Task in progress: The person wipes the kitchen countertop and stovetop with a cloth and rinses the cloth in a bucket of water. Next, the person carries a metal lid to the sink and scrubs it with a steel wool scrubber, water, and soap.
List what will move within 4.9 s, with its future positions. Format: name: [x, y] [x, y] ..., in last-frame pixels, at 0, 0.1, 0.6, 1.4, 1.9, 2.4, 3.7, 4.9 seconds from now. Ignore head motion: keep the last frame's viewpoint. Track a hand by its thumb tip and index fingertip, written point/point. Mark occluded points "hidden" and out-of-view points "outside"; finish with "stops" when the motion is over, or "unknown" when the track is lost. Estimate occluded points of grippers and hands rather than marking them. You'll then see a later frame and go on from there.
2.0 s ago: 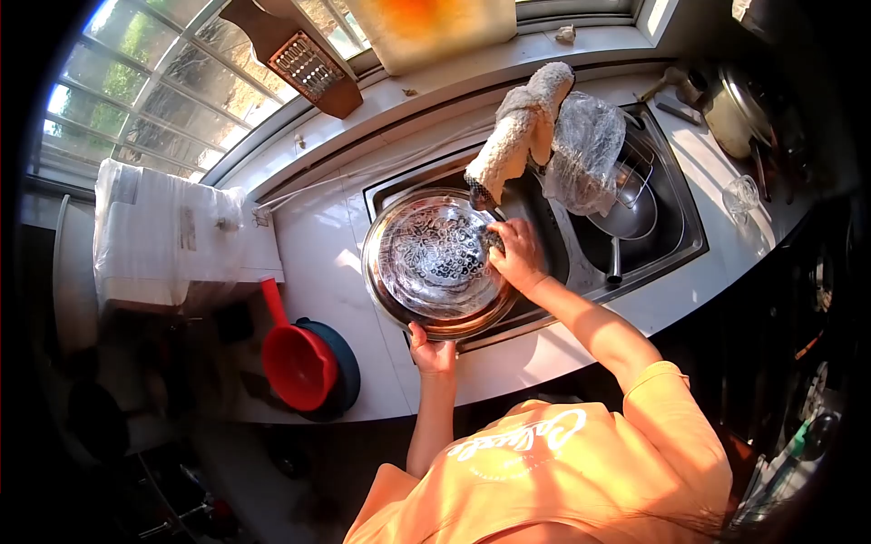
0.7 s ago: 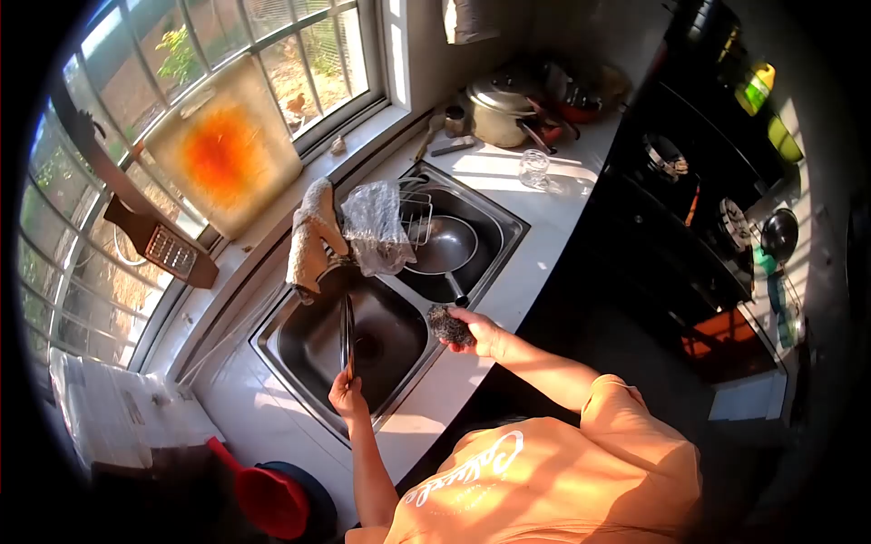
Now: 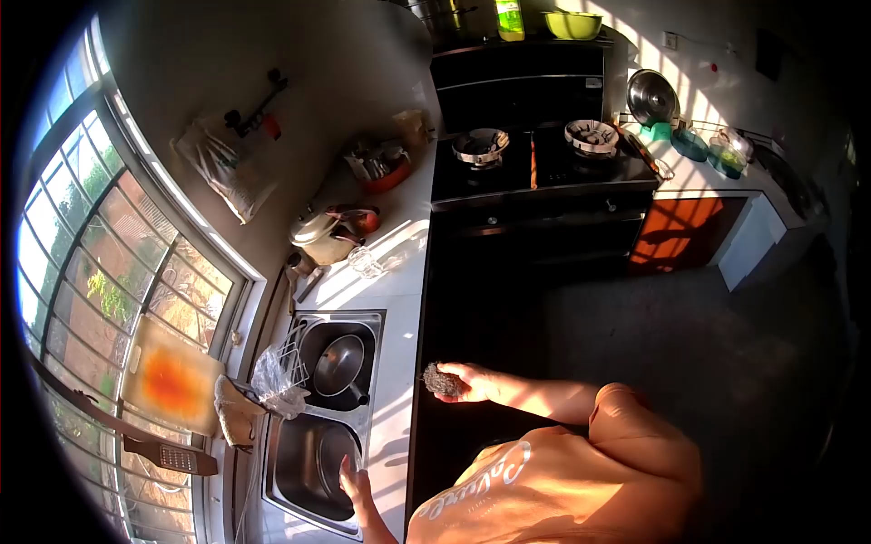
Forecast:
steel wool scrubber: [442, 381] [458, 368] [430, 322] [393, 276] [419, 244] [409, 283] [354, 298] [368, 368]
yellow dish soap pump bottle: [509, 18] [509, 18] [509, 18] [507, 13] [513, 13] [489, 68] [376, 266] [385, 274]
left hand: [362, 467]/[344, 453] [403, 433]/[387, 422] [427, 321]/[426, 315] [385, 274]/[385, 273] [414, 242]/[413, 242] [406, 280]/[405, 281] [344, 305]/[341, 303] [368, 384]/[363, 373]
right hand: [437, 365]/[431, 374] [455, 353]/[448, 361] [479, 300]/[472, 291] outside outside [466, 20]/[457, 12] [323, 273]/[313, 272] [360, 324]/[356, 335]

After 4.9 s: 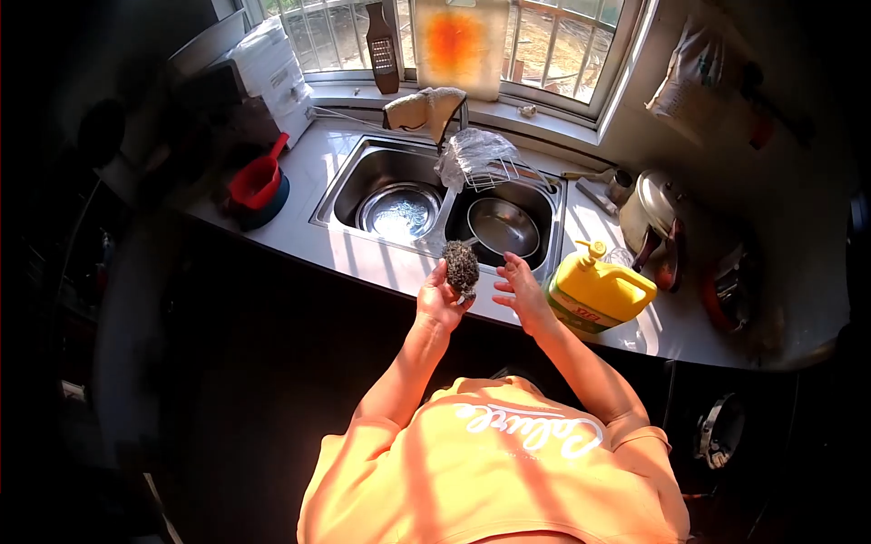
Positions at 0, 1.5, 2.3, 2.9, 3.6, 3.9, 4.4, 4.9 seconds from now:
round metal lid: [400, 214] [364, 176] [354, 198] [363, 203] [360, 188] [354, 178] stops
steel wool scrubber: [460, 267] [401, 180] [362, 204] [357, 190] [343, 187] [356, 180] stops
left hand: [439, 264]/[456, 260] [336, 210]/[336, 199] [326, 233]/[329, 219] [331, 239]/[337, 227] [332, 230]/[334, 215] [328, 220]/[330, 204] stops
right hand: [510, 264]/[506, 256] [400, 185]/[406, 171] [369, 209]/[364, 197] [362, 197]/[359, 185] [348, 195]/[343, 180] [359, 189]/[357, 174] [364, 183]/[361, 169] [359, 190]/[356, 174]

